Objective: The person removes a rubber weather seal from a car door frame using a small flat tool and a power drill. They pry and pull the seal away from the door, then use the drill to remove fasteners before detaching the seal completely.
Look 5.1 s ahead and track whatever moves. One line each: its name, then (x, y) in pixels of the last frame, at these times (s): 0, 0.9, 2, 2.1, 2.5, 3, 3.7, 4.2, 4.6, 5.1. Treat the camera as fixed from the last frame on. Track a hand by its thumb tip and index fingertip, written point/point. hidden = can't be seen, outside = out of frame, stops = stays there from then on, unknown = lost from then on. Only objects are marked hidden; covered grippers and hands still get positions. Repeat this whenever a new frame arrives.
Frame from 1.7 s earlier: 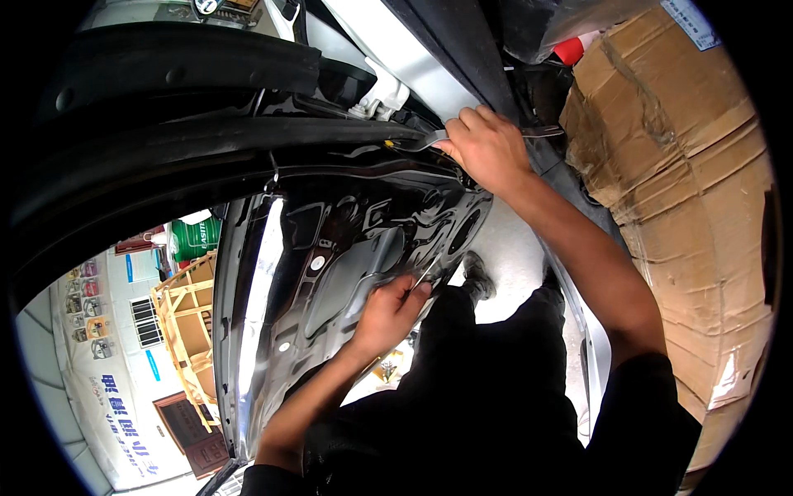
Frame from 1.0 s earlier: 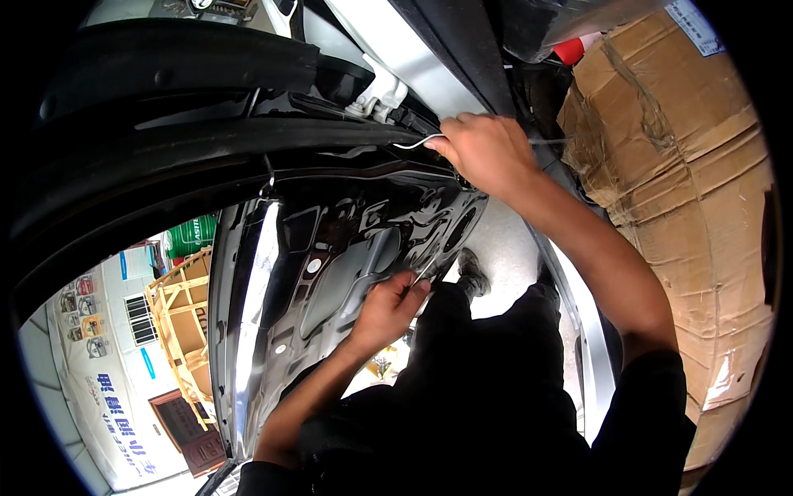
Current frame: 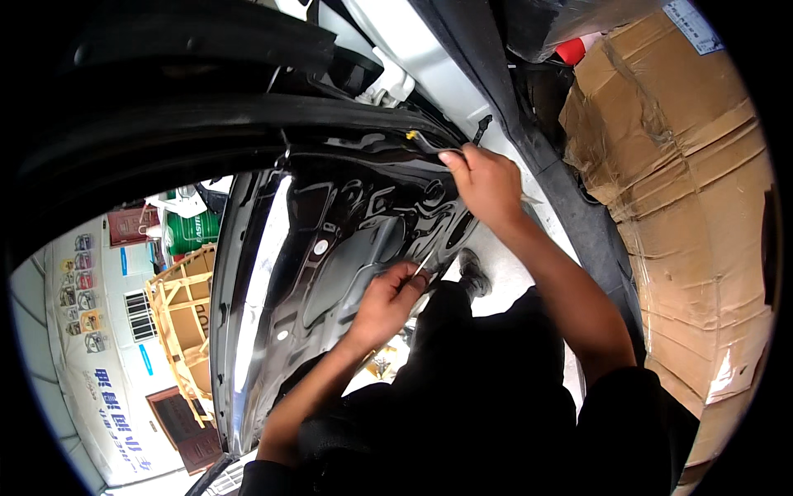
flat metal trim pry tool: (471, 165) (518, 172) (502, 157) (502, 160) (498, 167) (471, 173) (528, 257) (519, 275) (515, 299) (506, 353)
small flathead screwdriver: (418, 270) (398, 226) (422, 252) (425, 252) (430, 256) (434, 254) (472, 246) (404, 323) (416, 385) (427, 431)
left hand: (421, 279)/(425, 281) (408, 240)/(416, 237) (428, 264)/(434, 264) (432, 266)/(438, 267) (438, 268)/(445, 272) (442, 265)/(451, 267) (470, 263)/(475, 251) (411, 328)/(411, 332) (422, 390)/(426, 394) (431, 430)/(439, 430)
right hand: (444, 153)/(465, 166) (483, 168)/(500, 173) (442, 151)/(470, 157) (442, 150)/(471, 158) (441, 152)/(468, 158) (452, 155)/(466, 176) (500, 263)/(523, 259) (502, 274)/(515, 278) (504, 305)/(520, 304) (500, 360)/(512, 353)

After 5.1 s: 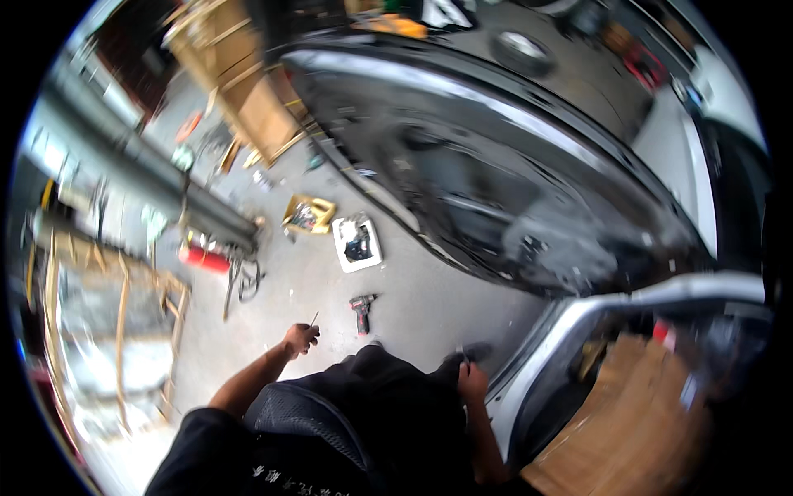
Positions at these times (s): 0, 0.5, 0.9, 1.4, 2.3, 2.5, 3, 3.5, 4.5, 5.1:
flat metal trim pry tool: (467, 366) hidden hidden hidden (466, 404) (444, 392) (384, 354) (358, 333) (414, 342) (398, 298)
small flathead screwdriver: (311, 324) (326, 334) (332, 301) (321, 314) (306, 333) (299, 357) (286, 417) (299, 394) hidden (42, 141)
black rubber door weather seal: (683, 208) (683, 208) (683, 208) (683, 208) (683, 208) (683, 208) (683, 208) (683, 208) (293, 27) (60, 127)
left hand: (318, 329)/(318, 338) (331, 336)/(337, 340) (337, 295)/(342, 304) (330, 262)/(339, 277) (306, 339)/(307, 342) (308, 343)/(310, 341) (288, 422)/(292, 425) (302, 400)/(303, 401) (249, 46)/(250, 35) (52, 141)/(52, 134)
right hand: (462, 364)/(466, 370) (463, 413)/(470, 420) (466, 425)/(472, 431) (469, 422)/(473, 428) (462, 402)/(466, 406) (456, 398)/(456, 402) (363, 341)/(364, 347) (348, 336)/(358, 345) (406, 355)/(410, 359) (372, 322)/(380, 328)

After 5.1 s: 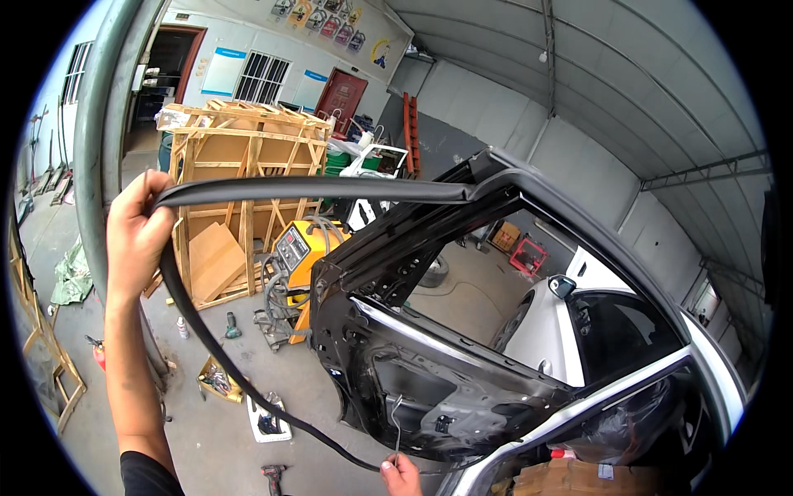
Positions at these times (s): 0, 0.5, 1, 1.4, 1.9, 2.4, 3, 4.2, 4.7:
flat metal trim pry tool: (398, 446) (481, 405) (597, 286) (545, 171) (547, 172) (540, 186) (584, 177) (595, 169) (573, 163)
small flathead screwdriver: (151, 184) (341, 312) (458, 167) (473, 200) (476, 209) (494, 196) (505, 238) (509, 257) (502, 254)
black rubber door weather seal: (174, 198) (374, 315) (374, 315) (348, 344) (362, 352) (366, 350) (368, 353) (468, 313) (470, 315)
black stripped car door: (446, 372) (446, 372) (446, 372) (450, 377) (449, 374) (451, 374) (449, 376) (459, 370) (462, 371)
left hand: (167, 206)/(171, 199) (348, 336)/(349, 312) (480, 191)/(472, 183) (479, 217)/(486, 200) (477, 222)/(482, 200) (493, 204)/(502, 178) (502, 221)/(511, 197) (511, 242)/(529, 209) (510, 240)/(527, 210)
right hand: (382, 462)/(385, 467) (466, 420)/(475, 419) (590, 297)/(584, 295) (525, 197)/(540, 186) (533, 190)/(542, 178) (531, 198)/(530, 177) (570, 181)/(583, 181) (571, 200)/(572, 190) (553, 196)/(557, 189)

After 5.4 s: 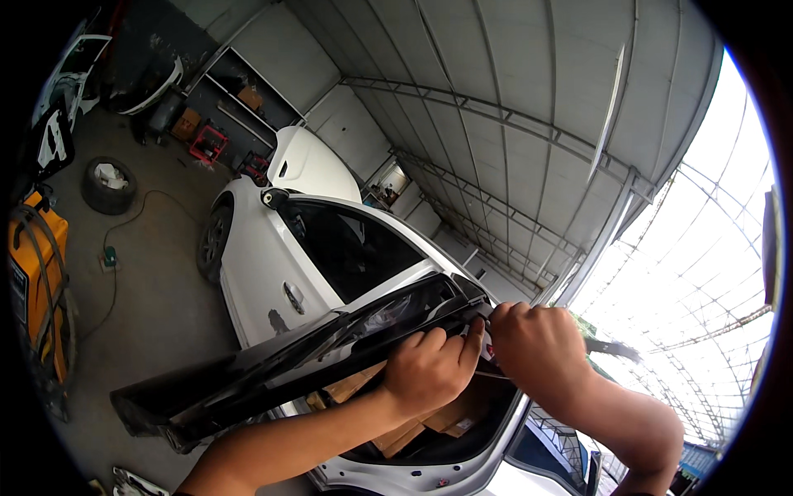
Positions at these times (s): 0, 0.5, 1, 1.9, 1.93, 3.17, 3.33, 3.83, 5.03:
flat metal trim pry tool: (551, 336) (559, 321) (519, 304) (515, 256) (516, 257) (503, 330) (462, 309) (435, 265) (334, 335)
small flathead screwdriver: (484, 374) (487, 375) (479, 383) (551, 254) (553, 254) hidden hidden (272, 427) (269, 427)
black rubber door weather seal: (359, 366) (358, 367) (349, 380) (377, 402) (384, 400) (470, 420) (535, 395) (461, 329) (329, 306)
black stripped car door: (297, 372) (298, 374) (297, 383) (232, 352) stops
left hand: (465, 346)/(475, 324) (469, 345)/(479, 323) (453, 354)/(480, 328) (535, 272)/(535, 258) (537, 270)/(539, 257) (511, 405)/(506, 404) (368, 430)/(362, 432) (277, 433)/(268, 428) (278, 433)/(271, 428)
right hand: (510, 330)/(519, 331) (508, 317)/(521, 319) (509, 319)/(509, 297) (513, 257)/(505, 247) (511, 261)/(503, 250) (498, 324)/(498, 312) (459, 306)/(455, 302) (431, 267)/(430, 258) (336, 323)/(328, 329)

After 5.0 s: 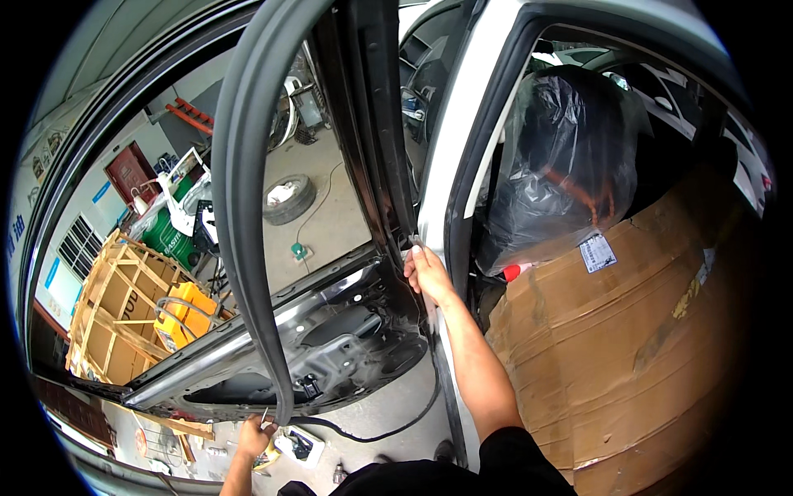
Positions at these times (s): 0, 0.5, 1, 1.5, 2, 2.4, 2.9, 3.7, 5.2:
flat metal trim pry tool: (418, 270) (415, 281) (401, 259) (397, 263) (398, 260) (399, 262) (404, 272) (403, 279) (402, 280)
small flathead screwdriver: (263, 420) (256, 271) (338, 237) (417, 208) (417, 209) (417, 205) hidden hidden (402, 300)
black rubber door weather seal: (248, 273) (279, 208) (279, 208) (279, 208) (279, 208) (279, 208) (279, 208) (279, 208) (366, 160)
black stripped car door: (297, 335) (297, 335) (297, 335) (312, 325) (319, 324) (329, 318) (343, 319) (347, 313) (287, 338)
left hand: (276, 428)/(272, 421) (282, 288)/(288, 282) (372, 179)/(380, 183) (400, 185)/(401, 205) (397, 186)/(400, 206) (396, 185)/(399, 208) (399, 225)/(408, 212) (401, 192)/(409, 211) (400, 296)/(394, 294)
right hand: (411, 248)/(406, 261) (401, 238)/(401, 255) (393, 234)/(390, 247) (391, 236)/(397, 240) (392, 232)/(394, 236) (394, 232)/(391, 233) (401, 241)/(399, 244) (403, 233)/(412, 230) (407, 235)/(427, 227)

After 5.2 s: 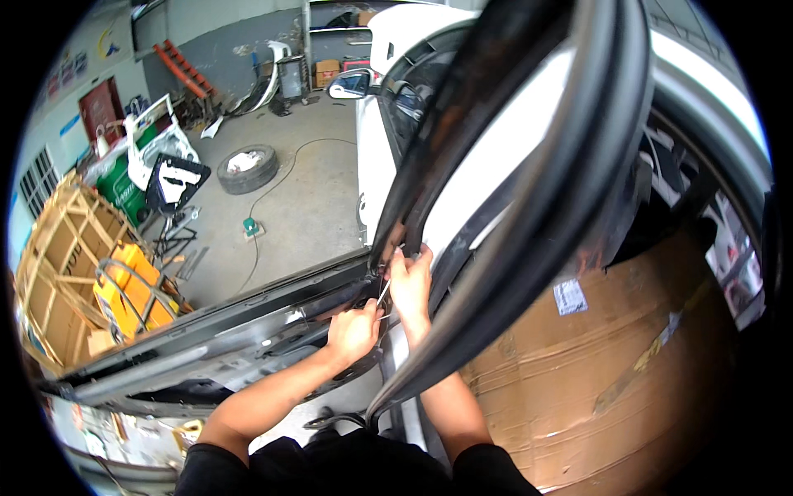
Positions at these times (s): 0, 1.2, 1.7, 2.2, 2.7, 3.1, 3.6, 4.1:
flat metal trim pry tool: (382, 298) (405, 312) (407, 304) (421, 290) (428, 279) (416, 268) (403, 263) (390, 257)
small flathead screwdriver: (379, 319) (413, 331) (412, 312) (429, 308) hidden hidden hidden hidden
black rubber door weather seal: (545, 236) (465, 327) (485, 326) (489, 315) (518, 287) (571, 267) (442, 184) (285, 207)
left hand: (378, 314)/(371, 311) (406, 332)/(402, 329) (410, 315)/(404, 315) (425, 303)/(416, 308) (431, 288)/(430, 298) (425, 274)/(418, 280) (404, 281)/(395, 267) (396, 275)/(392, 269)
right hand: (398, 250)/(418, 244) (416, 240)/(431, 228) (429, 241)/(437, 242) (431, 245)/(438, 247) (435, 255)/(442, 252) (419, 299)/(404, 298) (401, 291)/(391, 288) (386, 283)/(372, 294)

